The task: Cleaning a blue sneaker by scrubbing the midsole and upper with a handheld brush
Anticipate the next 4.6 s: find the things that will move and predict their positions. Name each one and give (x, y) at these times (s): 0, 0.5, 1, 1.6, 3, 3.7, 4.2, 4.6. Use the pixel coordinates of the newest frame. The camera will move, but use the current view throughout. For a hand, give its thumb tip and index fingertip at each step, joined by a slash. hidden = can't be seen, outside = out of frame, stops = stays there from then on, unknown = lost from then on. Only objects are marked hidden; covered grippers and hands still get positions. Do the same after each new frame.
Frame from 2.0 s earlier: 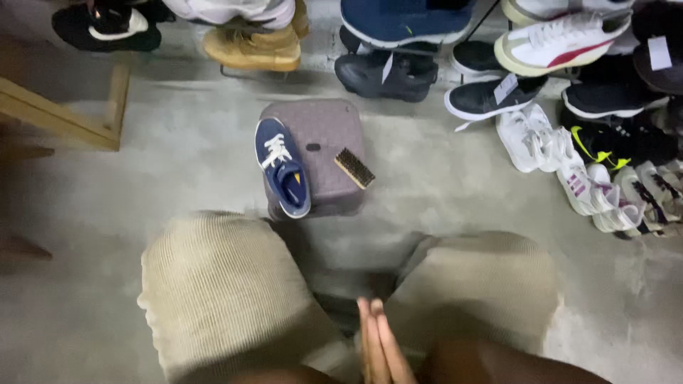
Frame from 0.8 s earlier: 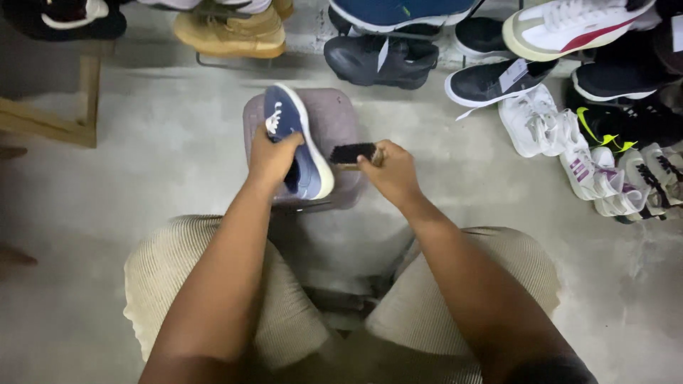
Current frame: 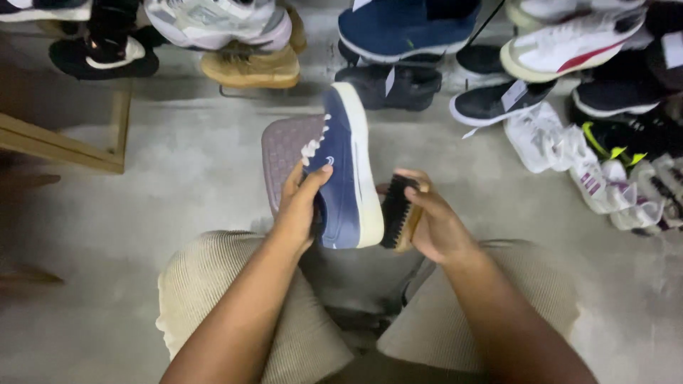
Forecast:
blue sneaker with white laces: (344, 171) (372, 174) (397, 217) (352, 168) (317, 145) (321, 149) (321, 147) (318, 145)
wooden brush with black bristles: (400, 213) (421, 192) (435, 253) (444, 184) (373, 191) (403, 161) hidden hidden
left hand: (332, 165)/(328, 154) (338, 167)/(353, 160) (352, 178)/(365, 163) (332, 161)/(346, 177) (328, 157)/(323, 161) (321, 161)/(315, 157) (319, 150)/(318, 149) (315, 151)/(313, 147)
right hand: (406, 183)/(402, 175) (385, 196)/(381, 178) (394, 185)/(369, 210) (440, 167)/(411, 172) (357, 223)/(342, 217) (383, 200)/(393, 160) (453, 219)/(420, 225) (485, 217)/(457, 248)

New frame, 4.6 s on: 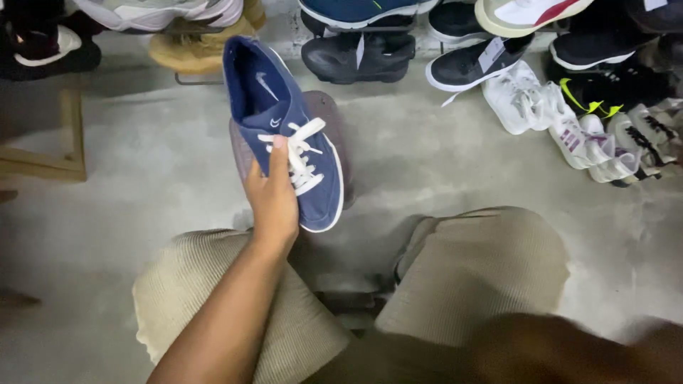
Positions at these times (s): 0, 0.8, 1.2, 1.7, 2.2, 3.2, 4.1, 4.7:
blue sneaker with white laces: (286, 137) (286, 141) (282, 139) (286, 138) (292, 141) (297, 145) (294, 141) (306, 146)
wooden brush with black bristles: hidden (397, 182) (354, 196) (362, 180) (369, 177) (367, 200) (351, 204) (368, 182)
left hand: (286, 143)/(285, 138) (288, 142)/(286, 140) (293, 147)/(289, 151) (308, 150)/(293, 148) (285, 146)/(290, 146) (290, 147)/(296, 144) (307, 154)/(299, 150) (318, 162)/(309, 152)
right hand: (478, 200)/(450, 238) (421, 165)/(383, 147) (346, 210)/(335, 203) (357, 190)/(348, 163) (376, 175)/(377, 140) (360, 229)/(368, 182) (340, 208)/(338, 196) (353, 194)/(363, 172)

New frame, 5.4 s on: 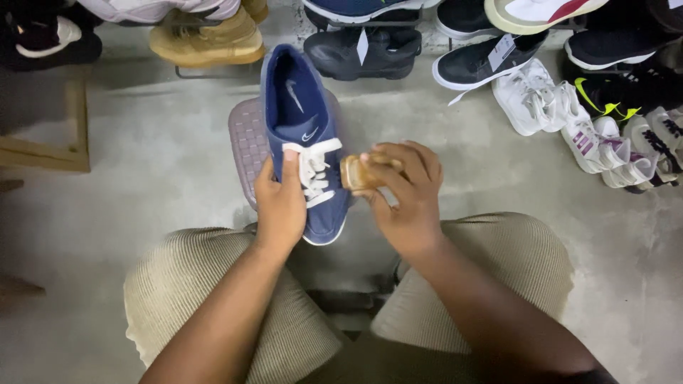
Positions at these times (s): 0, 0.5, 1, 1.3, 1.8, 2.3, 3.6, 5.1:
blue sneaker with white laces: (305, 145) (301, 149) (327, 154) (323, 150) (308, 151) (344, 161) (312, 177) (318, 167)
wooden brush with black bristles: (366, 172) (380, 161) (385, 180) (468, 152) (562, 125) (399, 182) (387, 194) (387, 196)
left hand: (296, 155)/(305, 152) (261, 139)/(295, 138) (298, 146)/(322, 147) (295, 151)/(318, 156) (279, 148)/(299, 165) (314, 173)/(328, 153) (270, 141)/(321, 149) (286, 158)/(318, 143)
right hand: (353, 186)/(361, 162) (377, 173)/(389, 135) (362, 181)/(345, 163) (439, 166)/(453, 136) (549, 130)/(558, 117) (389, 191)/(354, 176) (396, 173)/(358, 174) (354, 218)/(354, 173)

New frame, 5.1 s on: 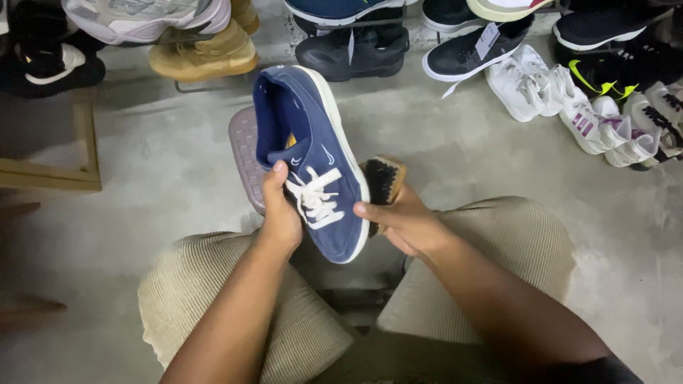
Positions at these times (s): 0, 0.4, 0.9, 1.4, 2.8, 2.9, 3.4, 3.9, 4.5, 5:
blue sneaker with white laces: (314, 163) (326, 165) (322, 155) (323, 179) (291, 147) (292, 153) (290, 151) (290, 146) (301, 155) (310, 159)
wooden brush with black bristles: (382, 187) (387, 180) (380, 178) (381, 178) (347, 200) (355, 193) (372, 166) (376, 166) (361, 183) (370, 173)
left hand: (282, 157)/(312, 141) (298, 151)/(298, 159) (312, 160)/(313, 177) (311, 171)/(316, 185) (275, 148)/(298, 162) (275, 150)/(296, 161) (274, 148)/(289, 141) (279, 147)/(288, 135) (295, 165)/(304, 155) (299, 167)/(306, 157)
right hand: (351, 210)/(350, 167) (338, 207)/(357, 173) (356, 203)/(368, 170) (349, 210)/(363, 179) (336, 215)/(332, 194) (340, 207)/(331, 191) (357, 179)/(357, 157) (360, 178)/(358, 160) (355, 192)/(342, 189) (358, 184)/(353, 174)

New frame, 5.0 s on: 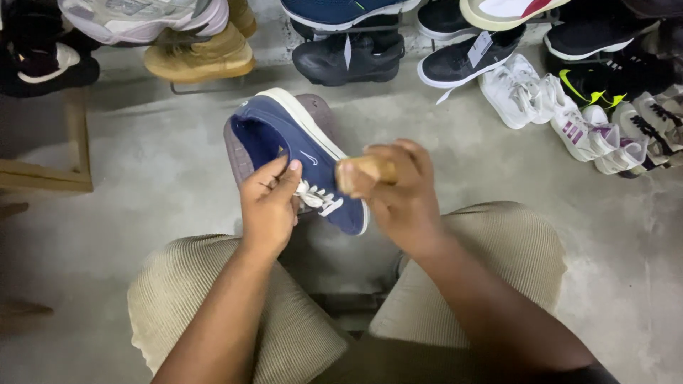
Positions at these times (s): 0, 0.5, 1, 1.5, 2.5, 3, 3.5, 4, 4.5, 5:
blue sneaker with white laces: (304, 160) (296, 155) (302, 158) (310, 163) (320, 157) (336, 183) (332, 188) (332, 187) (321, 179) (310, 174)
wooden brush with black bristles: (364, 174) (373, 166) (351, 192) (348, 196) (354, 189) (372, 163) (378, 164) (375, 164) (356, 185) (359, 177)
left hand: (294, 168)/(300, 159) (278, 149)/(287, 138) (285, 158)/(299, 149) (275, 163)/(316, 153) (309, 184)/(338, 169) (300, 180)/(340, 169) (299, 171)/(338, 193) (305, 171)/(323, 204) (281, 157)/(324, 184) (264, 161)/(311, 181)
right hand: (352, 185)/(347, 175) (360, 180)/(361, 163) (345, 203)/(339, 195) (343, 206)/(331, 202) (344, 199)/(335, 198) (360, 180)/(362, 158) (359, 178)/(361, 157) (363, 179)/(363, 157) (347, 199)/(344, 189) (356, 184)/(351, 188)

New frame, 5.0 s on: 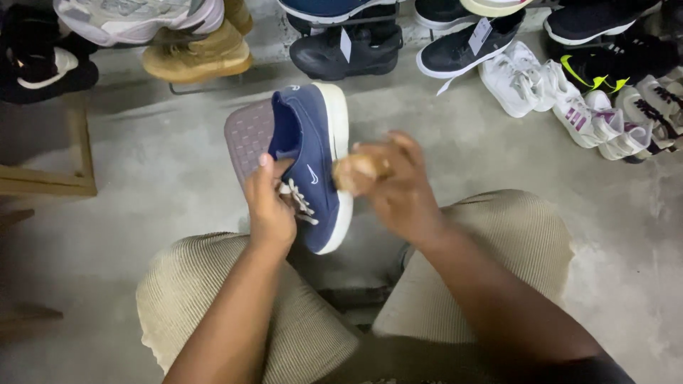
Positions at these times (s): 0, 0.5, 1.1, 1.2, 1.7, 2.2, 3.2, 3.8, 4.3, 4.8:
blue sneaker with white laces: (312, 169) (316, 174) (321, 174) (319, 168) (328, 173) (316, 167) (333, 153) (289, 139) (282, 132) (282, 132)
wooden brush with black bristles: (361, 171) (365, 162) (358, 176) (350, 185) (361, 168) (368, 149) (384, 155) (365, 162) (363, 185) (359, 205)
left hand: (265, 156)/(313, 176) (291, 159)/(310, 192) (296, 158)/(327, 185) (295, 162)/(329, 182) (307, 167)/(336, 191) (286, 156)/(313, 173) (322, 143)/(340, 151) (312, 149)/(286, 146) (308, 157)/(278, 142) (307, 161)/(273, 135)
right hand: (358, 177)/(353, 181) (353, 175)/(350, 160) (349, 185)/(345, 180) (344, 195)/(338, 194) (357, 177)/(346, 168) (359, 167)/(358, 149) (353, 167)/(366, 141) (353, 184)/(362, 140) (352, 215)/(356, 165) (350, 239)/(352, 191)

